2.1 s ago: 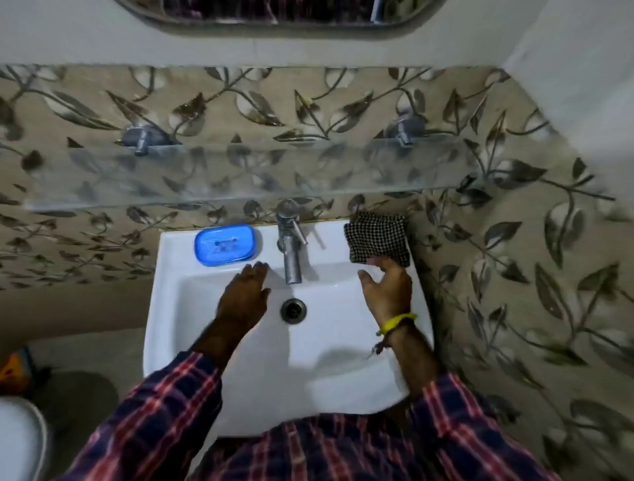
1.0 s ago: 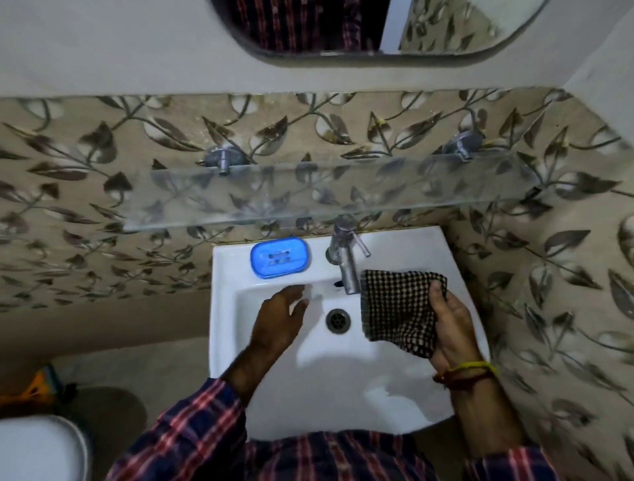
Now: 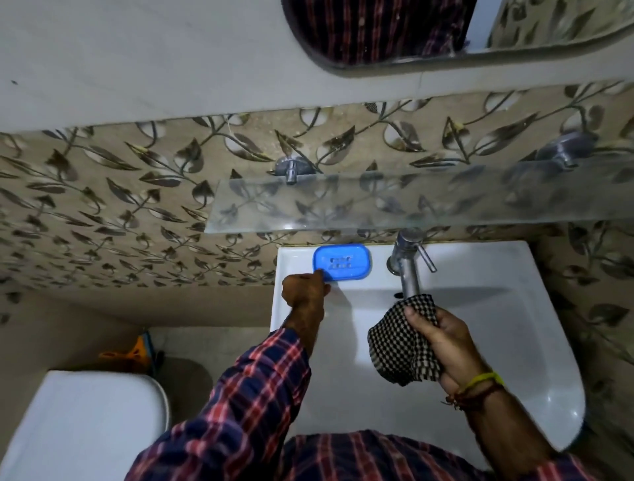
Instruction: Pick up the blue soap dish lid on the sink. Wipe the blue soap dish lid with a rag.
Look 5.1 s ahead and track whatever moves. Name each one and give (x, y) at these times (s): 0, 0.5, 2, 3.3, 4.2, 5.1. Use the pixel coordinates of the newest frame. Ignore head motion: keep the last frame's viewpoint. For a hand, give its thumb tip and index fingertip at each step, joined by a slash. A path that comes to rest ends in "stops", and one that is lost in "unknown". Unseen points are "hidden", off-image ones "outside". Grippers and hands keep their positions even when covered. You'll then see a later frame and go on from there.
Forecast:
blue soap dish lid: (342, 262) (348, 265) (369, 319) (384, 313) (398, 296) (392, 293)
black and white checkered rag: (404, 340) (414, 342) (433, 342) (418, 341) (425, 358) (424, 355)
left hand: (321, 269)/(319, 277) (321, 269)/(325, 284) (348, 283)/(390, 300) (392, 280)/(406, 269) (389, 261)/(415, 253) (383, 246)/(411, 248)
right hand: (405, 311)/(403, 310) (411, 314)/(409, 312) (423, 313)/(420, 307) (401, 296)/(397, 294) (395, 319)/(392, 318) (408, 353)/(392, 334)

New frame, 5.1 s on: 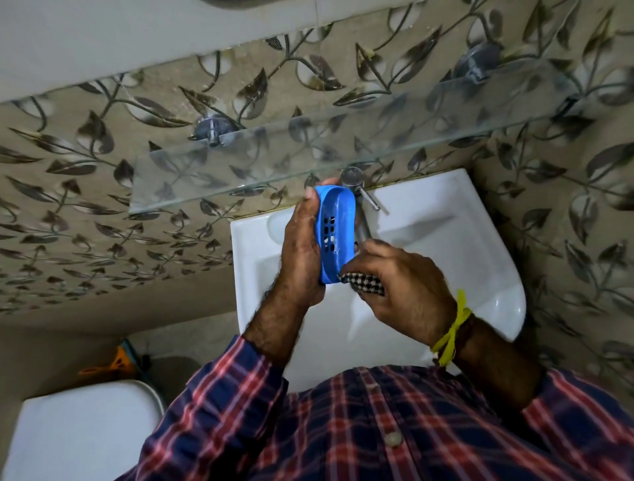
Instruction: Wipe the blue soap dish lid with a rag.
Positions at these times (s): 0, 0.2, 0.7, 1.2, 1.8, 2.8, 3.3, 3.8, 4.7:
blue soap dish lid: (335, 234) (334, 235) (330, 247) (346, 264) (350, 265) (349, 250) (347, 249) (344, 243) (327, 227)
black and white checkered rag: (369, 283) (370, 285) (372, 278) (398, 251) (404, 250) (404, 267) (387, 273) (386, 263) (401, 246)
left hand: (314, 188)/(344, 186) (314, 193)/(340, 187) (311, 203)/(339, 204) (323, 215)/(350, 233) (331, 217)/(360, 236) (371, 277)/(343, 221) (369, 271)/(352, 215) (363, 272)/(344, 210) (300, 192)/(332, 188)
right hand: (357, 287)/(340, 272) (373, 282)/(351, 273) (370, 278)/(357, 275) (377, 257)/(365, 249) (382, 258)/(371, 245) (377, 230)/(386, 235) (361, 245)/(354, 237) (357, 243)/(348, 234) (377, 226)/(382, 207)

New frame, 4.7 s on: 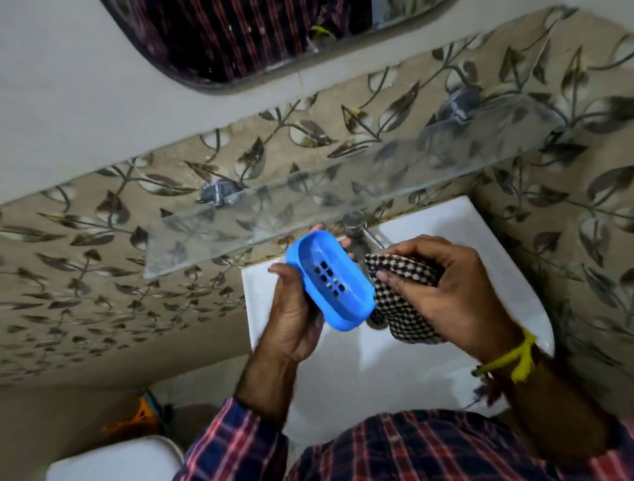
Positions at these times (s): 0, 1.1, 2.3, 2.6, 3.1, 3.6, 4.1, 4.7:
blue soap dish lid: (331, 280) (347, 314) (338, 296) (332, 296) (331, 296) (341, 304) stops
black and white checkered rag: (406, 295) (353, 308) (365, 338) (360, 336) (351, 310) (344, 290) (348, 288) (351, 280)
left hand: (300, 255)/(334, 237) (315, 270)/(368, 264) (290, 257)/(348, 254) (292, 256)/(345, 254) (293, 256)/(339, 254) (305, 263)/(347, 258) (308, 264)/(350, 259) (315, 262)/(351, 257)
right hand: (380, 274)/(382, 257) (352, 302)/(331, 286) (366, 334)/(345, 332) (363, 335)/(346, 334) (352, 313)/(337, 301) (348, 293)/(342, 279) (350, 282)/(342, 273) (352, 265)/(348, 266)

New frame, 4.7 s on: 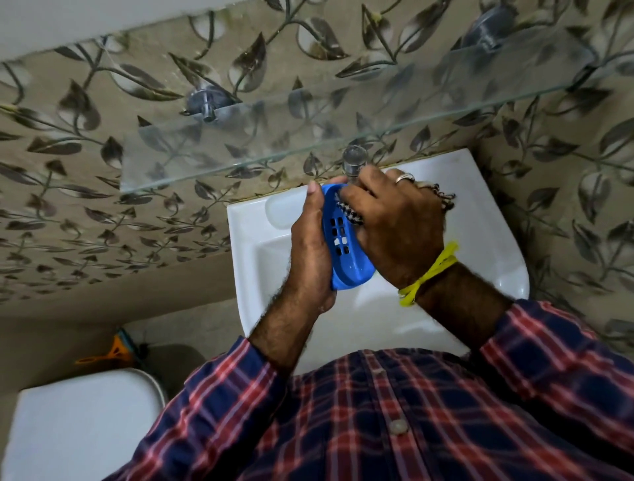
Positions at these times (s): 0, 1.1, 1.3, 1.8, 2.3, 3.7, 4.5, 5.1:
blue soap dish lid: (344, 236) (346, 236) (344, 242) (325, 225) (327, 215) (330, 222) (338, 244) (339, 249)
black and white checkered rag: (353, 210) (350, 208) (362, 227) (357, 253) (359, 248) (354, 260) (389, 234) (364, 239)
left hand: (317, 187)/(353, 190) (322, 182)/(356, 189) (320, 189)/(351, 193) (304, 180)/(333, 183) (304, 168)/(339, 171) (309, 176)/(339, 175) (357, 238)/(338, 220) (343, 241)/(342, 234)
right hand: (357, 193)/(352, 195) (350, 189)/(346, 188) (358, 227)/(357, 220) (355, 251)/(338, 239) (365, 248)/(344, 239) (354, 255)/(326, 254) (366, 219)/(363, 198) (371, 231)/(348, 212)

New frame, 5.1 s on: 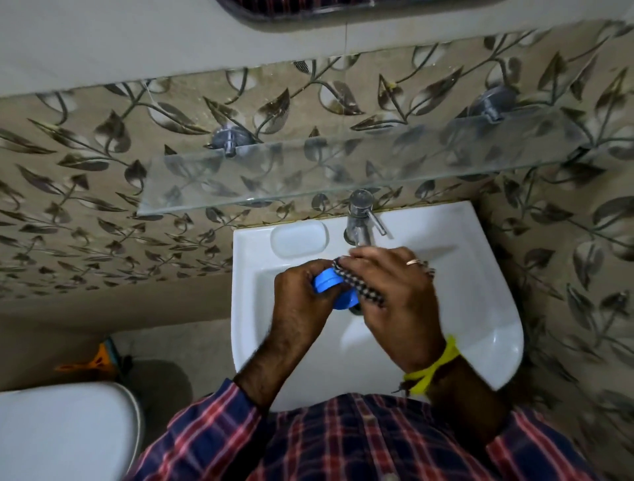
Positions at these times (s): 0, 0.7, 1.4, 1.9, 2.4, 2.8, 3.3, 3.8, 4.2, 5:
blue soap dish lid: (337, 289) (322, 289) (308, 294) (313, 293) (310, 290) (308, 289) (329, 301) (326, 286) (317, 283) (323, 290)
black and white checkered rag: (362, 283) (357, 293) (334, 307) (349, 302) (365, 291) (357, 287) (344, 295) (364, 282) (358, 277) (349, 273)
left hand: (341, 281)/(341, 274) (328, 280)/(326, 272) (315, 284)/(315, 280) (317, 283)/(315, 273) (311, 281)/(301, 278) (310, 280)/(301, 276) (333, 287)/(327, 286) (333, 274)/(316, 286) (324, 270)/(314, 279) (330, 266)/(325, 266)
right hand: (369, 276)/(349, 255) (358, 282)/(348, 258) (338, 284)/(321, 268) (346, 287)/(329, 272) (367, 289)/(353, 265) (348, 284)/(340, 255) (356, 277)/(330, 264) (361, 275)/(355, 247) (352, 273)/(350, 242) (344, 268)/(336, 237)

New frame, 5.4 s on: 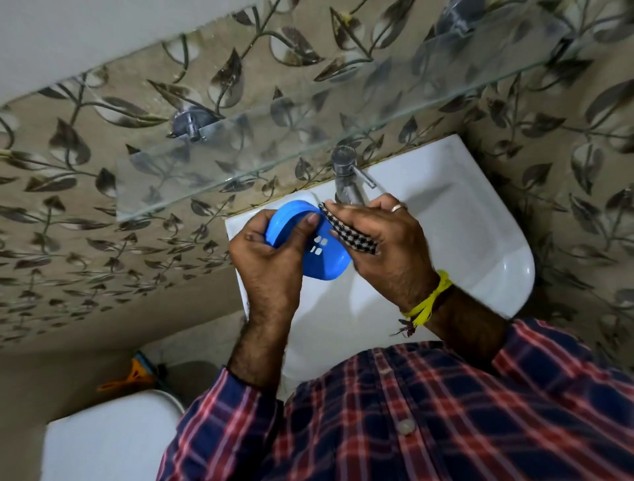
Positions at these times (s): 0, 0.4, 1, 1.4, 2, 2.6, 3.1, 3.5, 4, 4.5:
blue soap dish lid: (312, 241) (322, 268) (322, 253) (317, 238) (311, 222) (341, 251) (337, 255) (341, 253) (324, 230) (319, 225)
black and white checkered rag: (352, 234) (336, 244) (356, 224) (370, 229) (360, 230) (352, 219) (341, 244) (339, 242) (344, 267) (351, 256)
left hand: (312, 215)/(300, 218) (323, 252)/(315, 245) (330, 231)/(319, 241) (313, 216)/(314, 227) (316, 181)/(256, 191) (290, 205)/(337, 198) (300, 207)/(341, 201) (302, 208)/(341, 200) (283, 176)/(341, 193) (286, 177)/(343, 195)
right hand: (343, 229)/(332, 200) (353, 231)/(320, 218) (353, 223)/(335, 194) (351, 216)/(356, 194) (339, 223)/(346, 199) (353, 224)/(339, 200) (349, 242)/(323, 220) (348, 242)/(324, 226) (351, 264)/(327, 254) (363, 241)/(337, 243)

